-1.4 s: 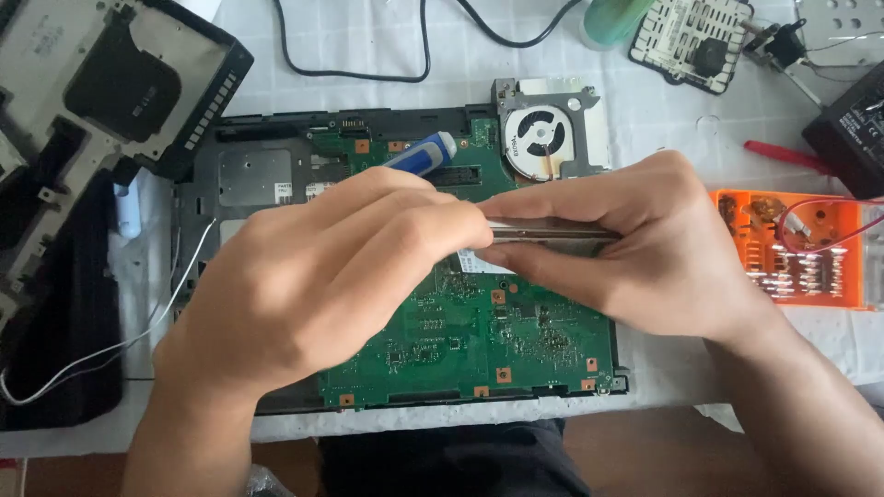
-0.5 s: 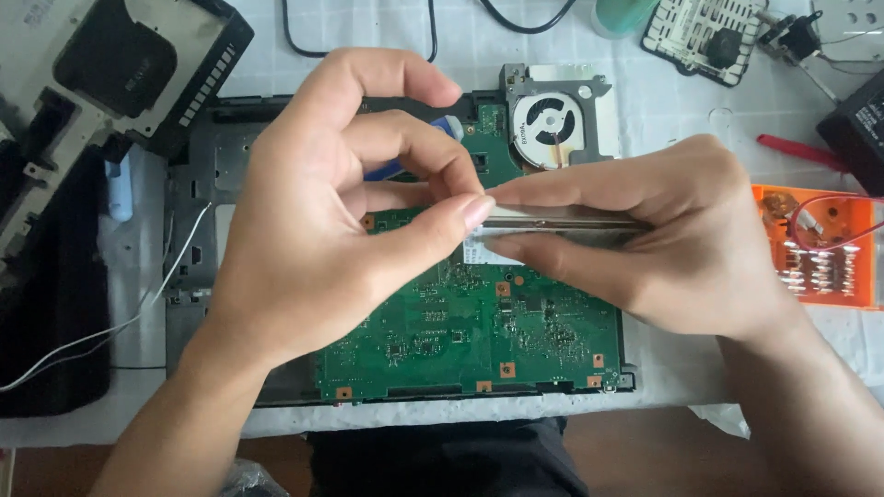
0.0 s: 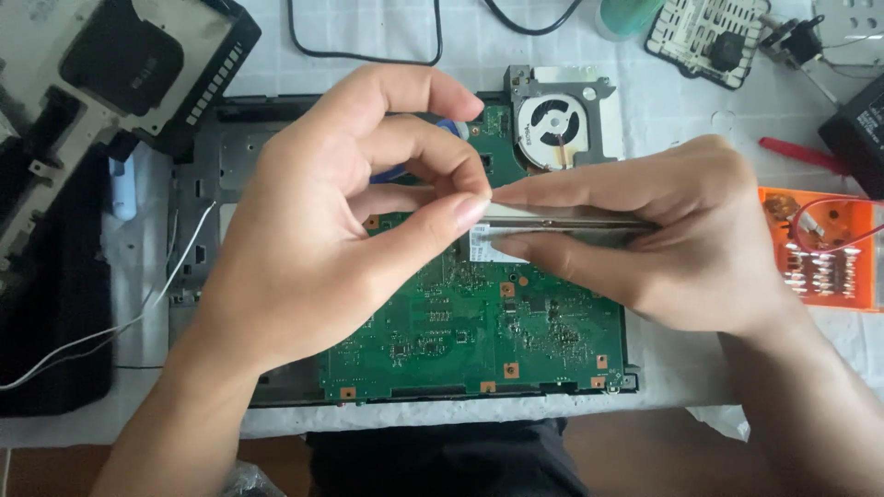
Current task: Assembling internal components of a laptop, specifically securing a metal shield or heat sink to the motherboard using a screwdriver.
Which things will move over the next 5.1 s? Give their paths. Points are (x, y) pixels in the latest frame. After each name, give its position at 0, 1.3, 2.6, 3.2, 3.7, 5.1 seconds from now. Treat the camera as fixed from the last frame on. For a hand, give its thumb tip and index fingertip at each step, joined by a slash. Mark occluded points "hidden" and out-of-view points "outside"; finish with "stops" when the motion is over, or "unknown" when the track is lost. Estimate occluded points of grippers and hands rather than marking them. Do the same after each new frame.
hard drive in metal caddy: (555, 228) (575, 207) (579, 202) stops
left hand: (475, 195)/(470, 125) (516, 201)/(498, 91) (500, 167)/(514, 164) (515, 171)/(515, 147) (507, 168)/(519, 157) (512, 172)/(521, 160)
right hand: (509, 244)/(507, 192) (532, 224)/(537, 165) (536, 227)/(541, 168) (535, 225)/(544, 167) (537, 226)/(543, 166) (540, 226)/(551, 163)

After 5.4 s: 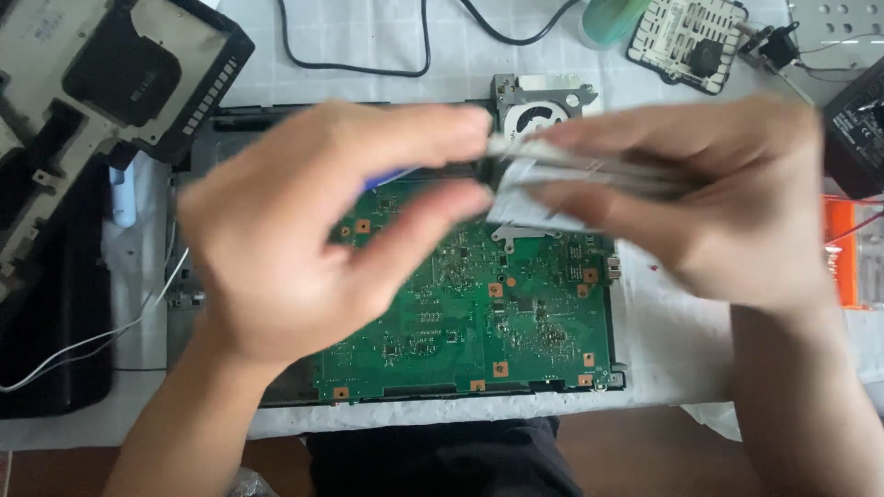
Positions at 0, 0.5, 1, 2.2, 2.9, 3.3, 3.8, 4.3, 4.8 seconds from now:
hard drive in metal caddy: (580, 177) (620, 148) (562, 181) (528, 197) (517, 212) (520, 217) (522, 217) (531, 213) (534, 209)
blue and grey screwdriver: (384, 177) (417, 151) (377, 122) (240, 222) stops
left hand: (486, 182)/(466, 134) (394, 178)/(407, 176) (338, 180)/(364, 182) (428, 161)/(459, 179) (434, 166)/(451, 153) (453, 161)/(453, 185) (441, 162)/(447, 173) (441, 153)/(466, 192) (445, 153)/(451, 195)
right hand: (541, 191)/(552, 136) (580, 135)/(594, 92) (522, 191)/(528, 143) (494, 210)/(496, 172) (490, 220)/(478, 177) (489, 226)/(478, 186) (488, 228)/(481, 185) (492, 217)/(486, 192) (492, 216)/(485, 183)

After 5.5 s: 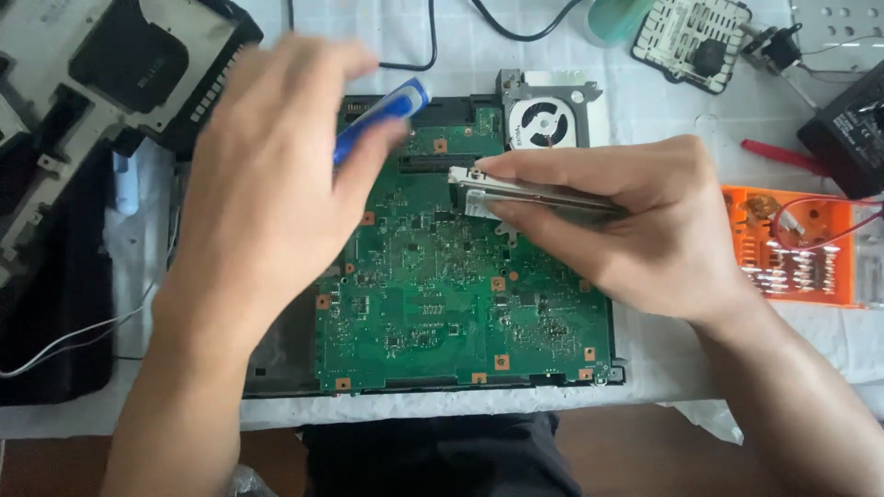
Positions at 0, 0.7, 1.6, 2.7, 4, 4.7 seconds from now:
hard drive in metal caddy: (533, 199) (532, 204) (524, 210) stops
blue and grey screwdriver: (362, 127) (228, 25) (277, 3) outside hidden hidden
left hand: (396, 121)/(365, 66) outside (261, 22)/outside (549, 43)/outside unknown
right hand: (501, 211)/(498, 166) (501, 216)/(493, 166) (498, 222)/(482, 178) stops

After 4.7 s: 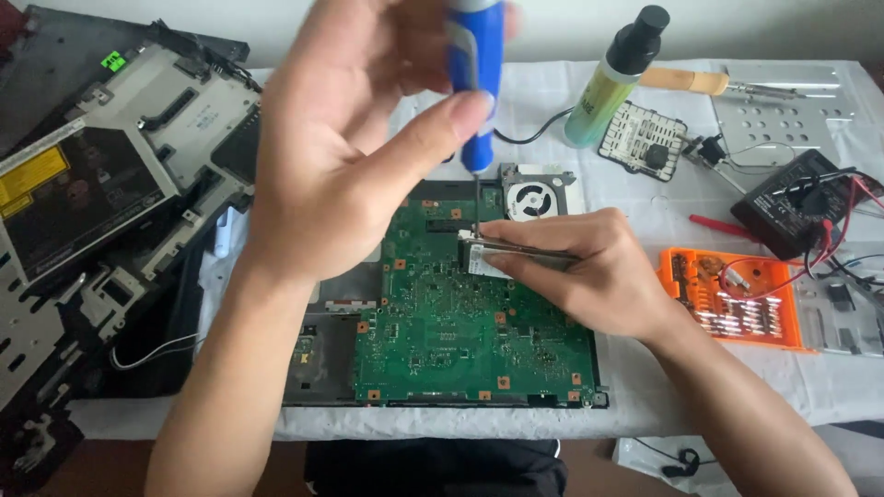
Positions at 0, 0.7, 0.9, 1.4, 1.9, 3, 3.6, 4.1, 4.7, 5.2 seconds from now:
hard drive in metal caddy: (514, 254) (515, 253) (515, 253) (516, 252) (517, 254) (517, 253) (517, 295) (524, 230) (552, 253) (542, 248)
blue and grey screwdriver: (474, 97) (494, 108) (487, 98) (491, 102) (507, 114) (499, 124) (504, 138) (403, 117) (482, 186) (489, 197)
left hand: (490, 109)/outside (519, 122)/(503, 15) (537, 136)/(485, 1) (549, 164)/(517, 42) (531, 167)/(510, 20) (520, 177)/(505, 19) (507, 194)/(503, 3) (428, 166)/(463, 135) (490, 285)/(520, 226) (508, 251)/(510, 238)
right hand: (496, 263)/(484, 232) (496, 262)/(485, 231) (497, 265)/(485, 233) (496, 263)/(487, 233) (496, 263)/(486, 234) (498, 264)/(490, 237) (502, 302)/(469, 279) (517, 225)/(513, 185) (531, 214)/(494, 205) (688, 193)/(675, 199)

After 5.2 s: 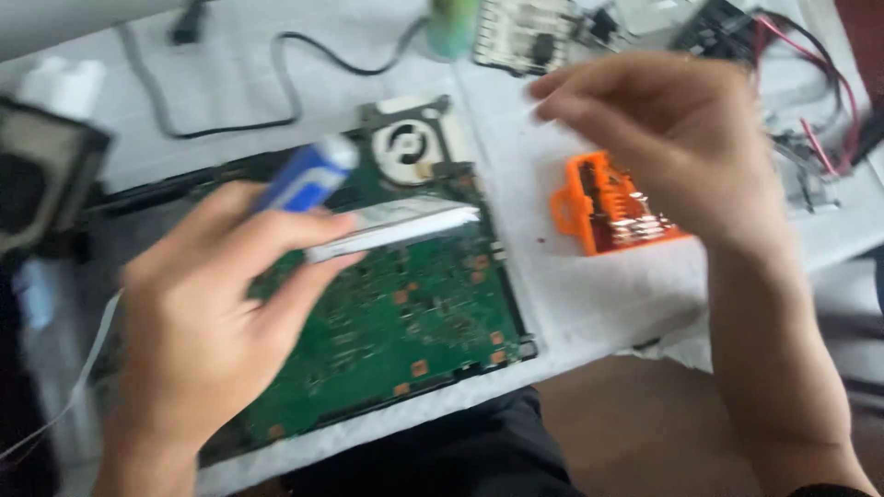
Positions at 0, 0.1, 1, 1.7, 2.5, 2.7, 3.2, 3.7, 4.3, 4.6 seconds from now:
hard drive in metal caddy: (394, 228) (388, 215) (291, 246) (298, 246) (326, 235) (333, 230) (354, 215) (331, 216) (316, 214) (360, 204)
blue and grey screwdriver: (297, 186) (289, 180) (196, 214) (195, 227) (211, 232) (219, 225) (251, 203) (235, 203) (212, 162) (276, 197)
left hand: (353, 245)/(344, 231) (351, 231)/(341, 219) (278, 269)/(259, 258) (286, 268)/(267, 252) (315, 263)/(305, 245) (317, 252)/(302, 228) (333, 226)/(323, 212) (298, 236)/(291, 217) (313, 219)/(266, 191) (327, 202)/(322, 194)
right hand: (555, 101)/(544, 112) (634, 86)/(637, 94) (624, 166)/(626, 158) (658, 154)/(643, 150) (640, 179)/(628, 194) (622, 169)/(614, 173) (614, 165)/(625, 177) (504, 167)/(507, 189) (351, 187)/(354, 208) (369, 189)/(364, 196)

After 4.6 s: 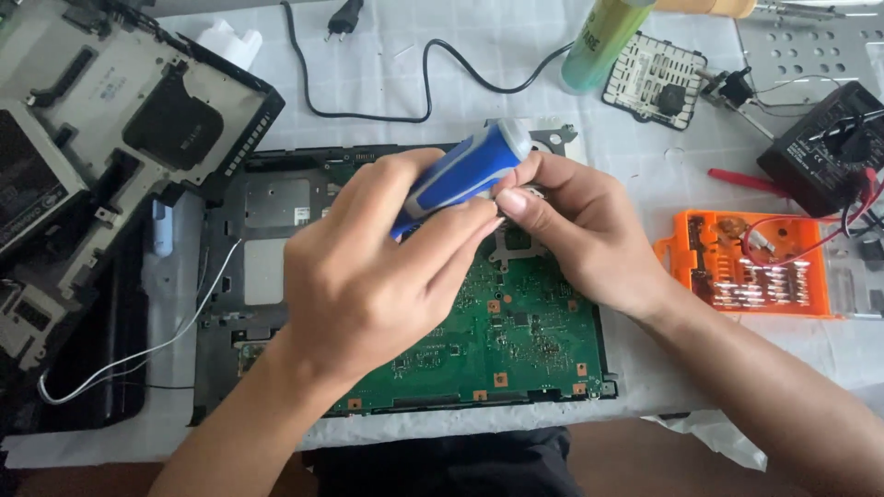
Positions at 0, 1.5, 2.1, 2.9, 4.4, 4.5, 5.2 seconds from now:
hard drive in metal caddy: (508, 207) (532, 203) (535, 204) (517, 221) (534, 224) (533, 224) (490, 199)
blue and grey screwdriver: (449, 182) (402, 175) (402, 175) (402, 175) (402, 175) (402, 175) (357, 205)
left hand: (499, 198)/(496, 190) (484, 205)/(489, 207) (478, 203)/(482, 206) (497, 205)/(497, 204) (517, 215)/(525, 207) (515, 213)/(522, 206) (391, 236)/(359, 190)
right hand: (509, 195)/(496, 200) (509, 202)/(491, 213) (509, 201)/(488, 210) (489, 241)/(479, 212) (495, 240)/(492, 230) (495, 240)/(492, 231) (516, 211)/(516, 183)

